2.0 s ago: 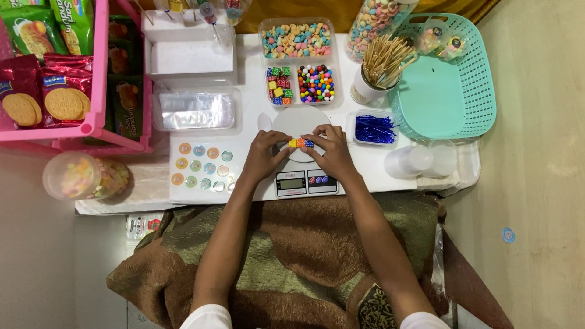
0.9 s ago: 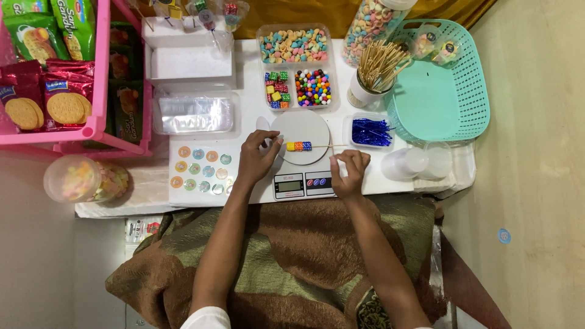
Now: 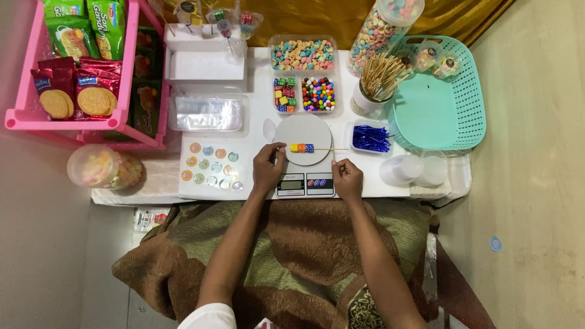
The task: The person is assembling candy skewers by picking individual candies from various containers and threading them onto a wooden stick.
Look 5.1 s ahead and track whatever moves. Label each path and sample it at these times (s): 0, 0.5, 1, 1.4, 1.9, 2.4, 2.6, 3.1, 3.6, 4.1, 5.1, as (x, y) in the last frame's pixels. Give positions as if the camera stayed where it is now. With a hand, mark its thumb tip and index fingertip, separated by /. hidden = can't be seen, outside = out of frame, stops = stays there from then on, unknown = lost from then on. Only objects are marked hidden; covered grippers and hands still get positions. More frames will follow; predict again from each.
small clear plastic bag: hidden hidden hidden (209, 111) (252, 137) (284, 148) (285, 148) (280, 149) (277, 154) (286, 148) (301, 154)
left hand: (282, 149)/(285, 146) (269, 144)/(268, 144) (228, 122)/(200, 106) (215, 112)/(210, 107) (247, 129)/(241, 117) (276, 146)/(276, 131) (284, 150)/(274, 134) (291, 155)/(274, 133) (278, 145)/(287, 158) (286, 148)/(288, 148) (294, 153)/(301, 159)
right hand: (335, 161)/(334, 172) (333, 161)/(335, 173) (333, 163)/(337, 175) (332, 164)/(336, 176) (332, 164)/(336, 175) (333, 165)/(333, 167) (333, 165)/(333, 163) (332, 165)/(332, 166) (332, 165)/(332, 171) (333, 166)/(335, 171) (306, 162)/(316, 145)

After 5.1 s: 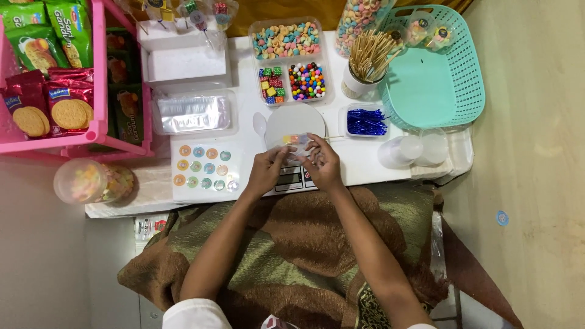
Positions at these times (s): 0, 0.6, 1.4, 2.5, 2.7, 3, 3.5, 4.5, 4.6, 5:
small clear plastic bag: (294, 148) (293, 147) (293, 152) (286, 148) (287, 151) (278, 157) (275, 153) (274, 150) (270, 148) (268, 147)
left hand: (287, 147)/(295, 153) (283, 147)/(285, 145) (290, 151)/(290, 158) (271, 135)/(273, 144) (262, 129)/(272, 140) (254, 133)/(265, 134) (257, 133)/(264, 134) (248, 131)/(253, 128) (241, 128)/(246, 124) (252, 128)/(258, 126)
right hand: (301, 156)/(310, 137) (315, 142)/(316, 135) (304, 154)/(299, 150) (294, 150)/(292, 143) (288, 160)/(292, 140) (276, 166)/(277, 159) (274, 168)/(278, 149) (285, 162)/(283, 160) (293, 155)/(292, 152) (302, 146)/(302, 129)

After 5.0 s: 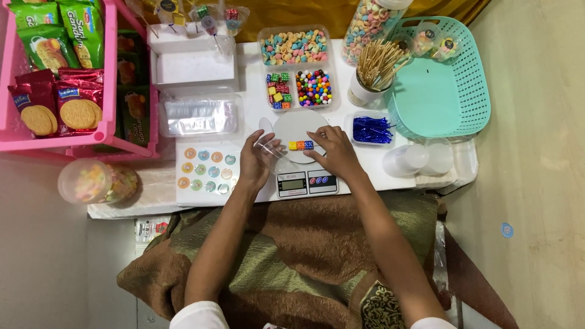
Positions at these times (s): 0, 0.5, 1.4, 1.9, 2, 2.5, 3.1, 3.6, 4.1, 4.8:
wooden skewer with three cube candies: (305, 145) (306, 150) (312, 154) (308, 158) (307, 158) (304, 160) (303, 160) (301, 157) (299, 158) (295, 155)
small clear plastic bag: (273, 153) (283, 158) (284, 160) (272, 150) (271, 149) (279, 152) (299, 157) stops
left hand: (258, 133)/(263, 131) (277, 137)/(282, 135) (280, 139)/(287, 136) (249, 129)/(255, 126) (249, 129)/(255, 127) (255, 130)/(260, 127) (290, 144)/(288, 131) (302, 152)/(298, 136) (311, 160)/(316, 147) (293, 143)/(305, 137)
right hand: (307, 152)/(308, 136) (309, 158)/(311, 148) (310, 159)/(313, 149) (305, 164)/(309, 153) (304, 164)/(308, 154) (300, 166)/(304, 156) (301, 167)/(314, 151) (307, 165)/(316, 155) (309, 167)/(310, 165) (299, 164)/(301, 170)

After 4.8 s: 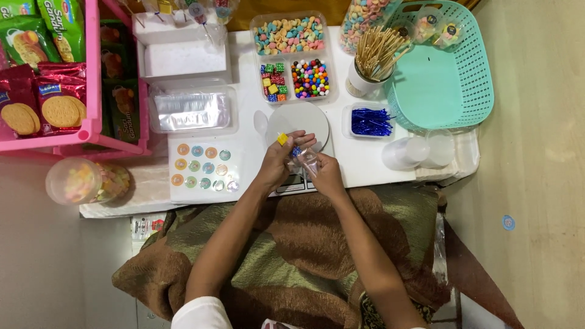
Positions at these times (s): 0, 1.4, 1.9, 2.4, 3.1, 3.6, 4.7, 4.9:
wooden skewer with three cube candies: (293, 149) (292, 147) (294, 146) (301, 151) (306, 143) (305, 142) (304, 136) (303, 136)
small clear plastic bag: (298, 154) (297, 154) (297, 152) (303, 163) (306, 148) (305, 146) (304, 138) (303, 138)
left hand: (290, 137)/(303, 130) (301, 146)/(312, 138) (307, 150)/(313, 140) (310, 163)/(316, 158) (305, 146)/(313, 157) (303, 151)/(310, 160) (297, 147)/(301, 161) (299, 148)/(300, 162)
right hand: (297, 159)/(299, 165) (304, 163)/(300, 171) (305, 163)/(301, 169) (310, 151)/(302, 147) (307, 135)/(305, 140) (307, 133)/(306, 135) (297, 144)/(299, 153) (295, 145)/(300, 154)

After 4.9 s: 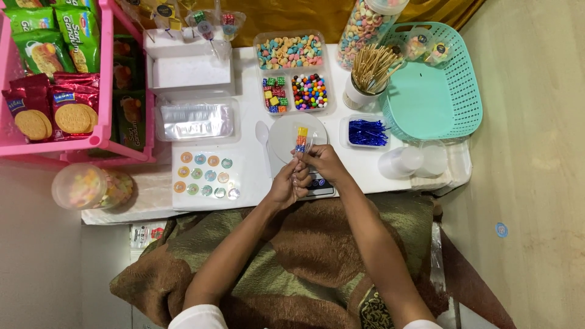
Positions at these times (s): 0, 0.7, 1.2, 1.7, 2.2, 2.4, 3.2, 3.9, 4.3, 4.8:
wooden skewer with three cube candies: (301, 144) (304, 145) (310, 149) (306, 147) (314, 151) (312, 151) (297, 140) stops
small clear plastic bag: (301, 146) (304, 147) (310, 150) (306, 148) (314, 152) (312, 152) (297, 141) stops
left hand: (297, 156)/(298, 170) (299, 157)/(302, 167) (301, 159)/(306, 174) (301, 155)/(302, 171) (310, 163)/(319, 171) (307, 162)/(314, 164) (296, 152)/(299, 150) stops
right hand: (294, 153)/(298, 162) (295, 152)/(303, 158) (301, 158)/(303, 160) (299, 157)/(300, 158) (307, 162)/(297, 150) (306, 167)/(301, 157) (377, 137)/(376, 134) (376, 127)/(373, 124) stops

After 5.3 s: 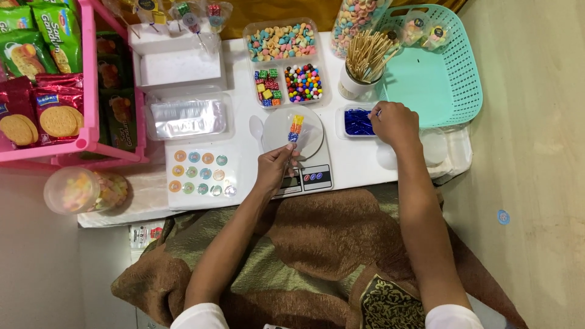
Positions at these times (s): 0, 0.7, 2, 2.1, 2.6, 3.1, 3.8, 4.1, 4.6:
wooden skewer with three cube candies: (293, 133) (293, 133) (326, 165) (327, 165) (304, 130) (292, 135) (313, 161) (327, 186) (307, 150)
small clear plastic bag: (293, 134) (293, 133) (327, 165) (328, 165) (303, 127) (293, 134) (316, 159) (328, 186) (307, 150)
blue twist tie: (377, 114) (287, 142) (316, 162) (316, 163) (284, 145) (285, 142) (300, 158) (312, 179) (291, 155)
left hand: (293, 145)/(295, 144) (290, 145)/(296, 152) (317, 168)/(316, 180) (315, 169)/(315, 182) (287, 154)/(288, 163) (287, 143)/(289, 158) (304, 163)/(300, 177) (315, 184)/(305, 200) (295, 154)/(300, 156)
right hand: (376, 117)/(374, 120) (293, 145)/(297, 144) (319, 161)/(322, 162) (319, 162)/(320, 160) (293, 155)/(294, 146) (295, 147)/(295, 146) (321, 171)/(309, 158) (319, 181)/(321, 183) (300, 157)/(301, 156)

